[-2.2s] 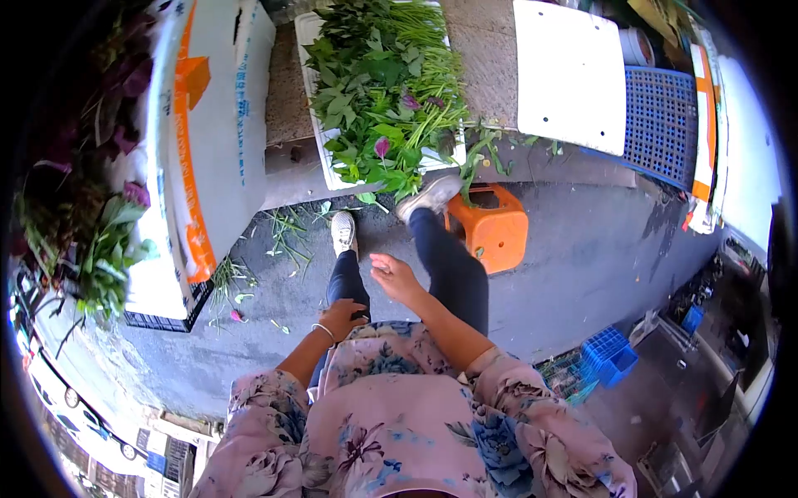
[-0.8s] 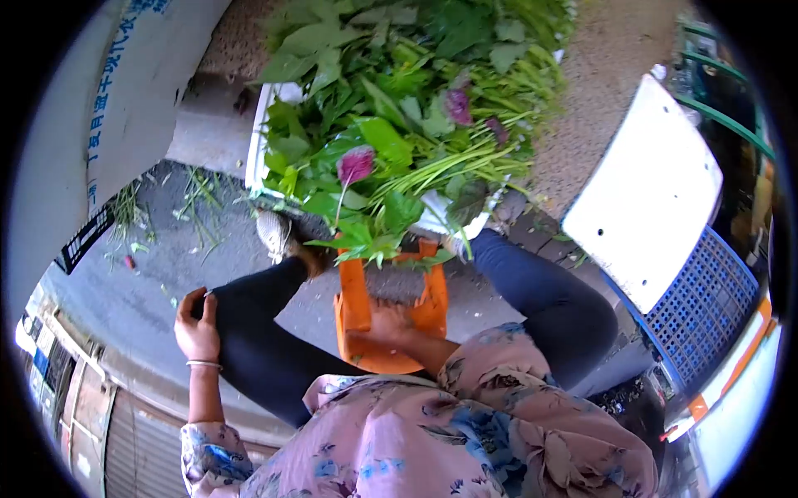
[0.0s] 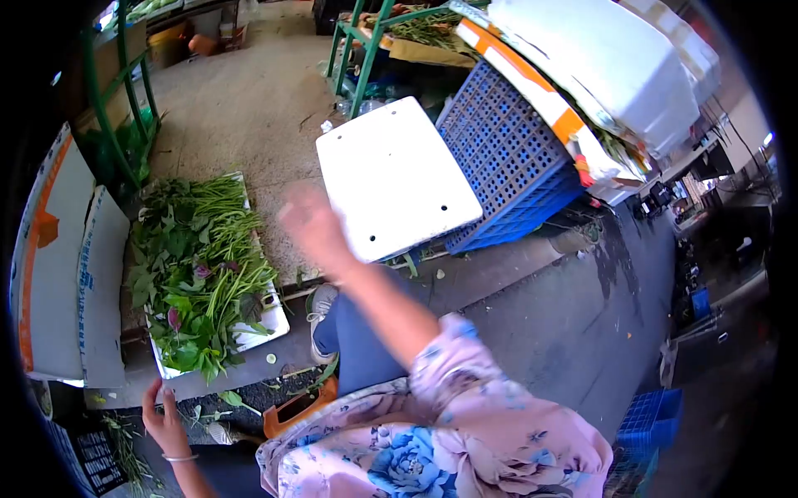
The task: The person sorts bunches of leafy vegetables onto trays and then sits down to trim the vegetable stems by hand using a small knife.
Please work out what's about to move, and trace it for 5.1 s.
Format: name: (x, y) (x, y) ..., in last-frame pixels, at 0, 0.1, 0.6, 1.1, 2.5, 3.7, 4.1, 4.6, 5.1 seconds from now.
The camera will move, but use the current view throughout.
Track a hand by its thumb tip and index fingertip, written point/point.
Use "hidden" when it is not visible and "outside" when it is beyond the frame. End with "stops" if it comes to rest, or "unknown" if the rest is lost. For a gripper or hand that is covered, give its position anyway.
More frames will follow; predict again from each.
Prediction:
small red-handled knife: (581, 166) (581, 166) hidden hidden (259, 396) (270, 419) (254, 415) hidden hidden
bunch of leafy green stems: hidden hidden hidden hidden (196, 354) (200, 425) (187, 420) (182, 429) (203, 435)
left hand: (168, 393)/(160, 384) (176, 374)/(170, 362) unknown
right hand: (287, 210)/(294, 190) (437, 129)/(450, 109) (578, 164)/(582, 163) (218, 307)/(213, 298) (236, 379)/(238, 383) (250, 400)/(255, 413) (238, 407)/(240, 404) (247, 397)/(251, 386) (237, 316)/(234, 307)

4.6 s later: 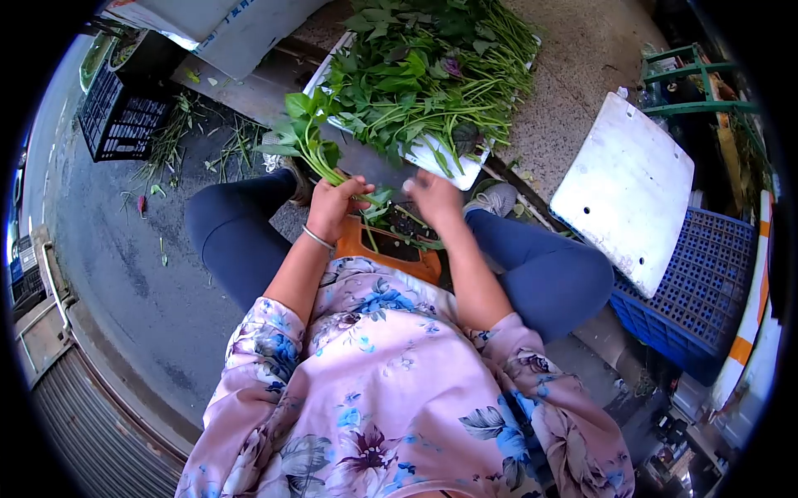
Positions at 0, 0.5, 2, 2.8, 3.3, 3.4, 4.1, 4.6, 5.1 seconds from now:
small red-handled knife: hidden hidden (429, 184) (510, 107) (447, 187) (458, 187) (407, 220) (410, 202) (397, 177)
bunch of leafy green stems: (312, 144) (325, 169) (318, 161) (341, 150) (345, 129) (333, 129) (326, 154) (273, 115) (338, 129)
left hand: (361, 180)/(361, 180) (365, 174)/(373, 171) (380, 192)/(378, 187) (369, 154)/(377, 149) (408, 162)/(397, 156) (393, 165)/(382, 155) (385, 192)/(374, 186) (324, 147)/(317, 142) (370, 172)/(373, 169)
right hand: (411, 183)/(420, 179) (477, 120)/(481, 112) (416, 183)/(411, 189) (492, 111)/(497, 110) (431, 180)/(441, 171) (429, 186)/(438, 178) (405, 200)/(402, 211) (399, 207)/(405, 203) (386, 181)/(387, 187)

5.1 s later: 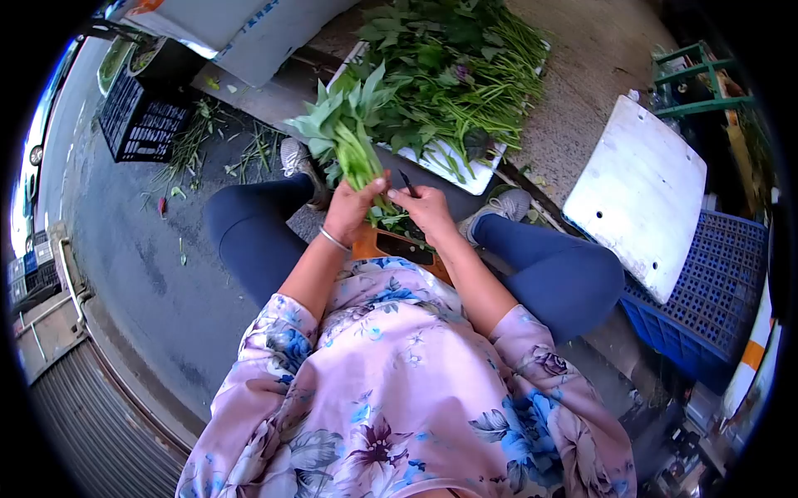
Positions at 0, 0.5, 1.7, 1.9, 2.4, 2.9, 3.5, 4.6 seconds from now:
small red-handled knife: (408, 186) hidden (485, 120) (486, 130) (489, 163) (435, 220) hidden (452, 193)
bunch of leafy green stems: (349, 139) (312, 148) (316, 165) (317, 168) (344, 148) (331, 163) (314, 151) (345, 167)
left hand: (382, 181)/(384, 178) (336, 156)/(344, 158) (350, 173)/(357, 177) (351, 176)/(359, 178) (405, 178)/(399, 173) (394, 174)/(382, 169) (359, 161)/(353, 149) (394, 181)/(386, 177)
right hand: (397, 190)/(398, 196) (470, 153)/(482, 166) (470, 126)/(473, 124) (476, 128)/(480, 125) (462, 174)/(466, 168) (442, 194)/(419, 205) (471, 135)/(477, 135) (430, 200)/(435, 195)

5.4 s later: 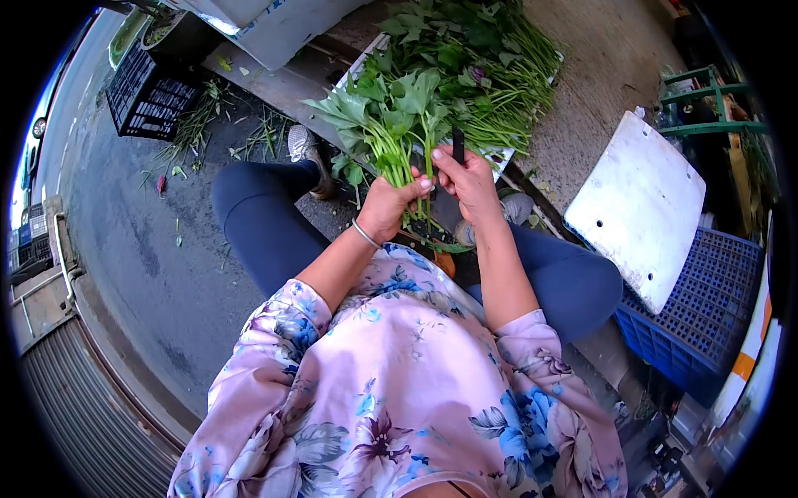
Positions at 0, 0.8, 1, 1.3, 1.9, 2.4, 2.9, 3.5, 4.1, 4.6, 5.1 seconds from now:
small red-handled knife: (458, 151) (464, 151) (470, 152) (479, 154) (499, 158) (465, 149) (475, 167) (461, 172) (461, 164) (470, 177) (461, 184)
bunch of leafy green stems: (387, 139) (373, 147) (370, 151) (344, 154) (386, 110) (380, 130) (367, 138) (372, 143) (374, 128) (363, 131) (357, 142)
left hand: (429, 182)/(420, 176) (417, 186)/(407, 183) (411, 185)/(403, 183) (386, 174)/(382, 164) (439, 158)/(429, 148) (428, 171)/(419, 160) (420, 162)/(408, 157) (421, 170)/(410, 164) (426, 180)/(415, 165) (417, 179)/(402, 166) (412, 178)/(399, 170)
right hand: (436, 152)/(433, 152) (445, 150)/(445, 154) (432, 137)/(435, 135) (463, 116)/(467, 112) (500, 108)/(502, 109) (437, 157)/(441, 150) (452, 160)/(454, 155) (432, 176)/(439, 166) (432, 168)/(436, 157) (446, 174)/(447, 172) (439, 183)/(439, 179)

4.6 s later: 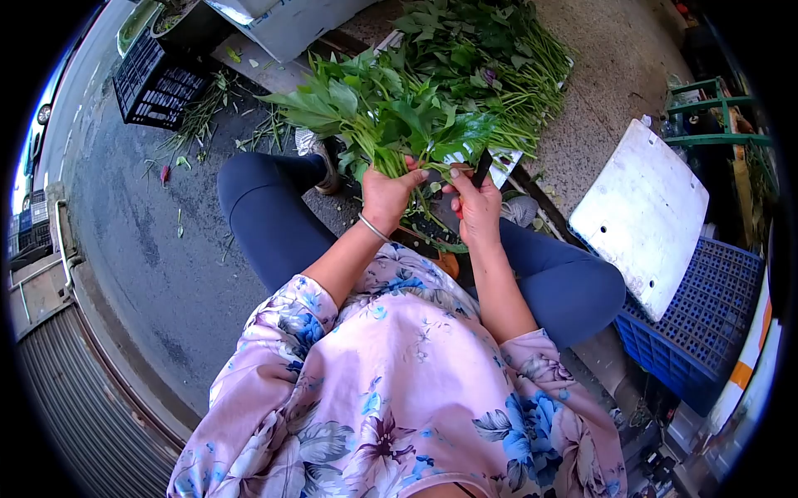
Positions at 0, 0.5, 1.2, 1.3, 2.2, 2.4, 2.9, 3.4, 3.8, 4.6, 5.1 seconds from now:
small red-handled knife: (479, 174) (469, 180) (476, 178) (494, 153) (518, 108) (488, 130) (454, 167) (479, 180) (445, 202) hidden hidden
bunch of leafy green stems: (372, 124) (365, 136) (353, 157) (354, 160) (354, 152) (364, 135) (376, 129) (365, 130) (320, 120) (335, 121) (364, 135)
left hand: (425, 174)/(410, 161) (420, 174)/(407, 165) (398, 175)/(389, 172) (398, 178)/(390, 176) (404, 171)/(395, 169) (418, 161)/(407, 156) (426, 165)/(415, 160) (418, 167)/(404, 159) (365, 144)/(353, 142) (381, 151)/(371, 149) (409, 178)/(398, 172)
right hand: (455, 171)/(456, 168) (448, 180)/(447, 176) (463, 182)/(467, 190) (481, 156)/(483, 161) (502, 109)/(504, 108) (469, 134)/(469, 134) (437, 165)/(435, 164) (462, 171)/(462, 174) (436, 205)/(442, 211) (426, 178)/(422, 183) (437, 211)/(445, 219)

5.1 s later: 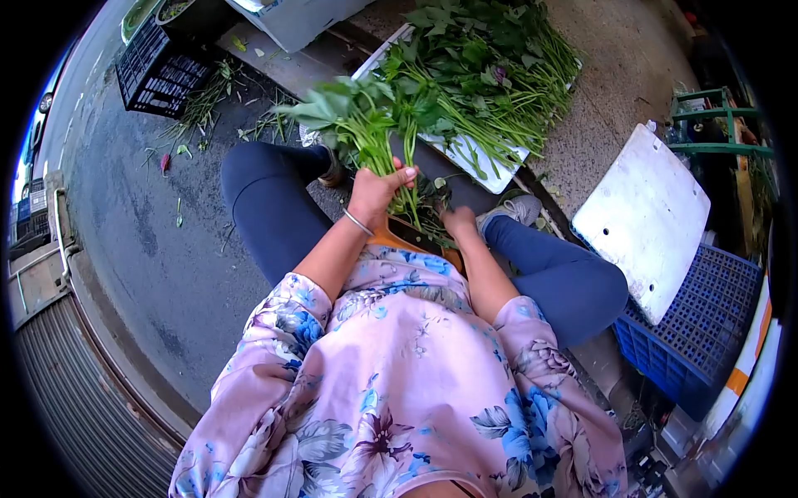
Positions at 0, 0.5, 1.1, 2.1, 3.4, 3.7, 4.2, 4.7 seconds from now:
small red-handled knife: hidden hidden (443, 176) (437, 188) (541, 157) (453, 147) (430, 141) (464, 139)
bunch of leafy green stems: (368, 127) (378, 119) (376, 127) (359, 132) (343, 129) (354, 120) (378, 135) (375, 132)
left hand: (413, 172)/(401, 165) (406, 188)/(397, 181) (410, 191)/(399, 183) (406, 183)/(394, 174) (387, 163)/(381, 159) (395, 166)/(390, 160) (407, 175)/(410, 165) (414, 162)/(408, 158)
right hand: (439, 207)/(446, 214) (484, 117)/(485, 128) (427, 167)/(426, 170) (414, 188)/(417, 184) (522, 148)/(522, 152) (433, 154)/(433, 152) (408, 143)/(415, 141) (440, 150)/(428, 161)

